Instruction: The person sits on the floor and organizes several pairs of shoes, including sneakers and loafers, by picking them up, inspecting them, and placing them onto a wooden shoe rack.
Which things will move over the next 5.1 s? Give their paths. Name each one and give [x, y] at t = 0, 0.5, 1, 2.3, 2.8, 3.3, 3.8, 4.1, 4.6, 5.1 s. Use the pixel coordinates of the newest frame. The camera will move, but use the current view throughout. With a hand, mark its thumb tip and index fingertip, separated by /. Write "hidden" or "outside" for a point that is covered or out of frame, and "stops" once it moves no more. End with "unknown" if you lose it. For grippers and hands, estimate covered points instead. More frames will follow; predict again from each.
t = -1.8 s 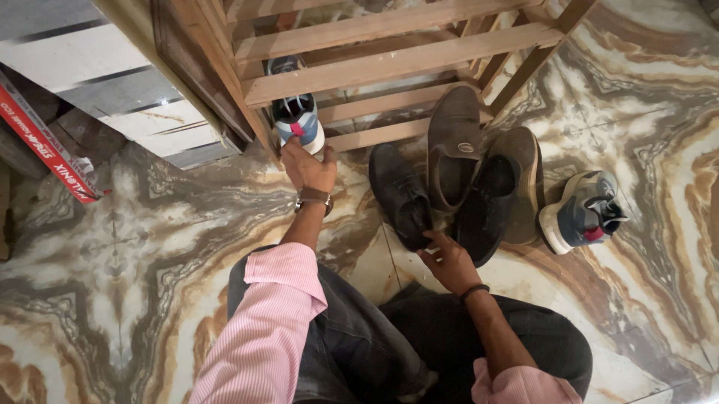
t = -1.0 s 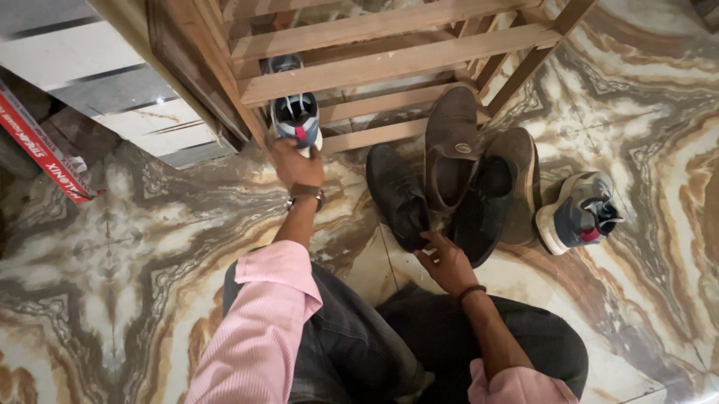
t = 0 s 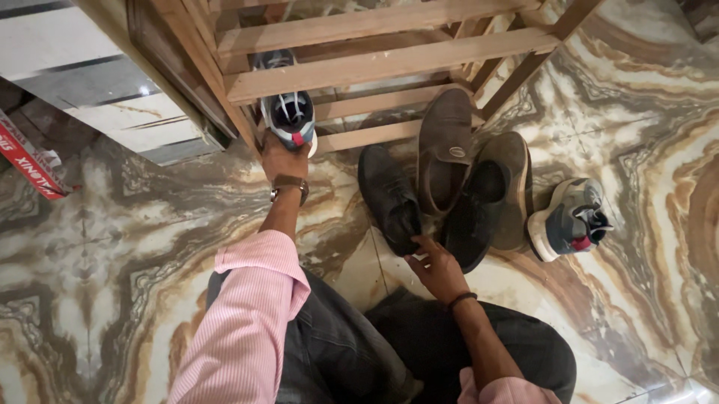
blue and grey sneaker with red heel tab: [570, 219] [570, 219] [570, 219] [570, 219] [570, 219] [570, 219] [578, 225] [574, 227] [579, 225] [527, 171]
left hand: [309, 142]/[279, 129] [307, 139]/[272, 124] [309, 140]/[269, 125] [368, 170]/[332, 136] [391, 232]/[381, 207] [393, 236]/[386, 216] [404, 242]/[395, 220] [403, 244]/[395, 222] [401, 245]/[393, 224] [394, 228]/[385, 205]
right hand: [408, 258]/[415, 239] [408, 259]/[415, 238] [409, 258]/[415, 238] [407, 257]/[416, 233] [409, 257]/[418, 234] [554, 238]/[579, 239] [567, 245]/[571, 250] [569, 245]/[567, 258] [564, 250]/[561, 259] [531, 235]/[528, 241]

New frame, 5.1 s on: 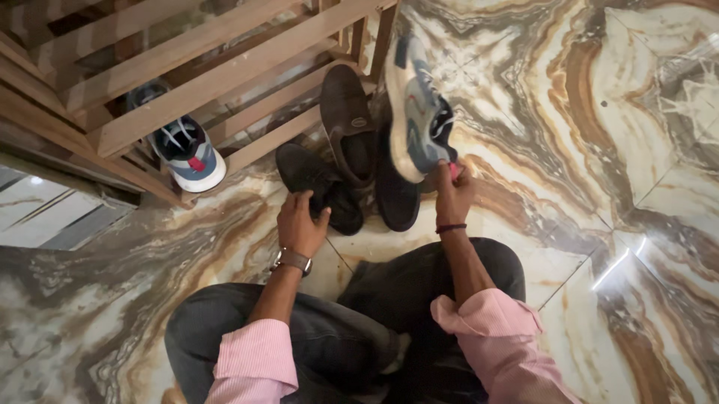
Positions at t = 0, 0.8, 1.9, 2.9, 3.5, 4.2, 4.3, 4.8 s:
blue and grey sneaker with red heel tab: [418, 110] [302, 168] [286, 181] [297, 172] [305, 166] [315, 160] stops
black lace-up shoe: [318, 187] [284, 182] stops
left hand: [328, 209]/[310, 192] [324, 203]/[293, 179] [288, 207]/[281, 200] [320, 203]/[295, 191] [332, 208]/[296, 179] [319, 200]/[301, 184] stops
right hand: [444, 163]/[445, 170] [346, 222]/[357, 216] [344, 213]/[347, 207] [335, 232]/[340, 200] [335, 231]/[343, 188] [365, 187]/[379, 173] [365, 188]/[379, 174] [356, 196]/[367, 186]

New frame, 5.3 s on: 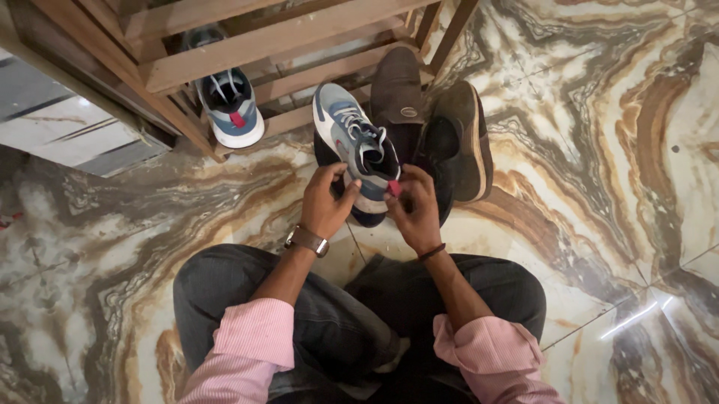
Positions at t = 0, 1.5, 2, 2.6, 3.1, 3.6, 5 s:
blue and grey sneaker with red heel tab: [356, 144] [351, 161] [338, 135] [280, 74] stops
black lace-up shoe: [330, 155] [330, 155] [330, 155] [330, 155] [330, 155] [330, 155] [354, 190]
left hand: [358, 183]/[344, 166] [340, 172]/[329, 162] [306, 149]/[305, 145] [296, 143]/[297, 139] [305, 148]/[308, 144] [329, 168]/[328, 167] [363, 241]/[365, 232]
right hand: [387, 197]/[395, 190] [385, 213]/[403, 188] [373, 186]/[388, 167] [290, 97]/[307, 96] [318, 116]/[332, 106] [400, 221]/[404, 213] [380, 232]/[391, 231]

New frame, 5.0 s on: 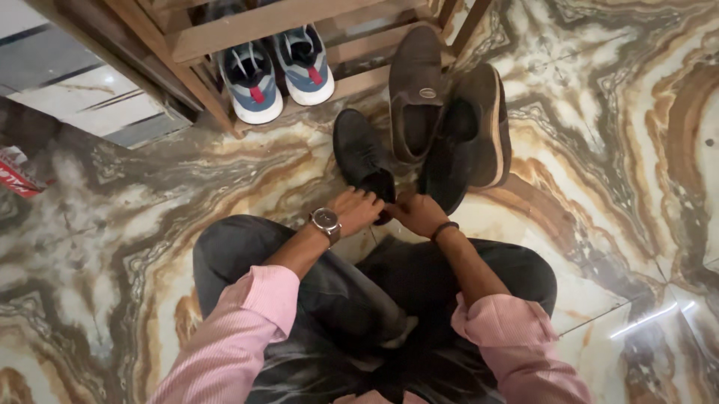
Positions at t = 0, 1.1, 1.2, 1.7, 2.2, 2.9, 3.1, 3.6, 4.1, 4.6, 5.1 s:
left hand: [371, 216]/[374, 207] [370, 215]/[367, 206] [373, 217]/[364, 206] [378, 226]/[343, 214] [379, 220]/[349, 207] [380, 216]/[350, 202] [379, 215]/[350, 205] [378, 211]/[352, 200] [372, 208]/[349, 199] [377, 211]/[348, 197] [379, 214]/[349, 193]
right hand: [388, 208]/[399, 209] [387, 206]/[398, 208] [387, 206]/[398, 201] [383, 218]/[388, 197] [386, 216]/[389, 191] [387, 216]/[390, 190] [387, 215]/[391, 189] stops

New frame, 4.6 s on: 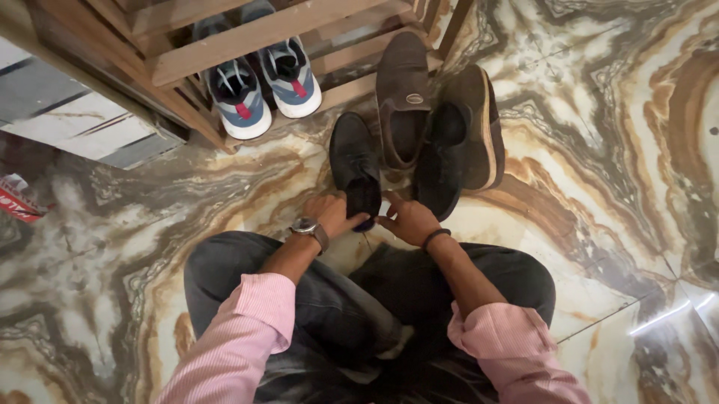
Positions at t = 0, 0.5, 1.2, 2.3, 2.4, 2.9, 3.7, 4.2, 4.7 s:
black lace-up shoe: [355, 168] [353, 167] [354, 167] [350, 147] [350, 147] [358, 157] [358, 160] [353, 161] [352, 163]
left hand: [368, 217]/[339, 205] [370, 220]/[339, 201] [371, 220]/[338, 204] [343, 200]/[320, 176] [348, 203]/[317, 171] [367, 215]/[350, 192] [355, 212]/[339, 170] [366, 221]/[330, 169] [356, 211]/[334, 197]
right hand: [379, 221]/[384, 193] [380, 221]/[383, 190] [380, 221]/[384, 190] [379, 220]/[384, 198] [380, 217]/[386, 195] [382, 214]/[390, 198] [387, 204]/[400, 174] [374, 231]/[376, 195] [376, 227]/[381, 198]

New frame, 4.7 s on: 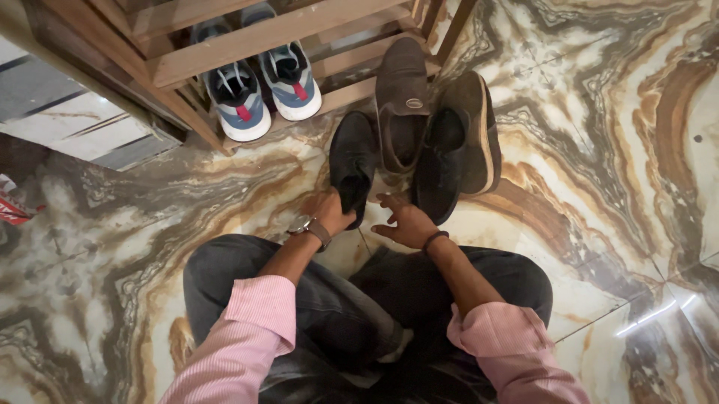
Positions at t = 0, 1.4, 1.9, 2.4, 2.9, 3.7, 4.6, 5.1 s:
black lace-up shoe: [353, 166] [358, 169] [382, 174] [359, 104] [325, 42] [331, 48] stops
left hand: [355, 214]/[333, 200] [349, 217]/[346, 211] [350, 204]/[346, 203] [349, 208]/[345, 208] [357, 203]/[352, 196] [353, 213]/[344, 205] stops
right hand: [375, 230]/[380, 201] [395, 213]/[405, 203] [409, 223]/[417, 222] [390, 173]/[404, 169] [355, 78]/[365, 66] [459, 179]/[471, 180] [445, 175]/[464, 155] [451, 181]/[466, 169]

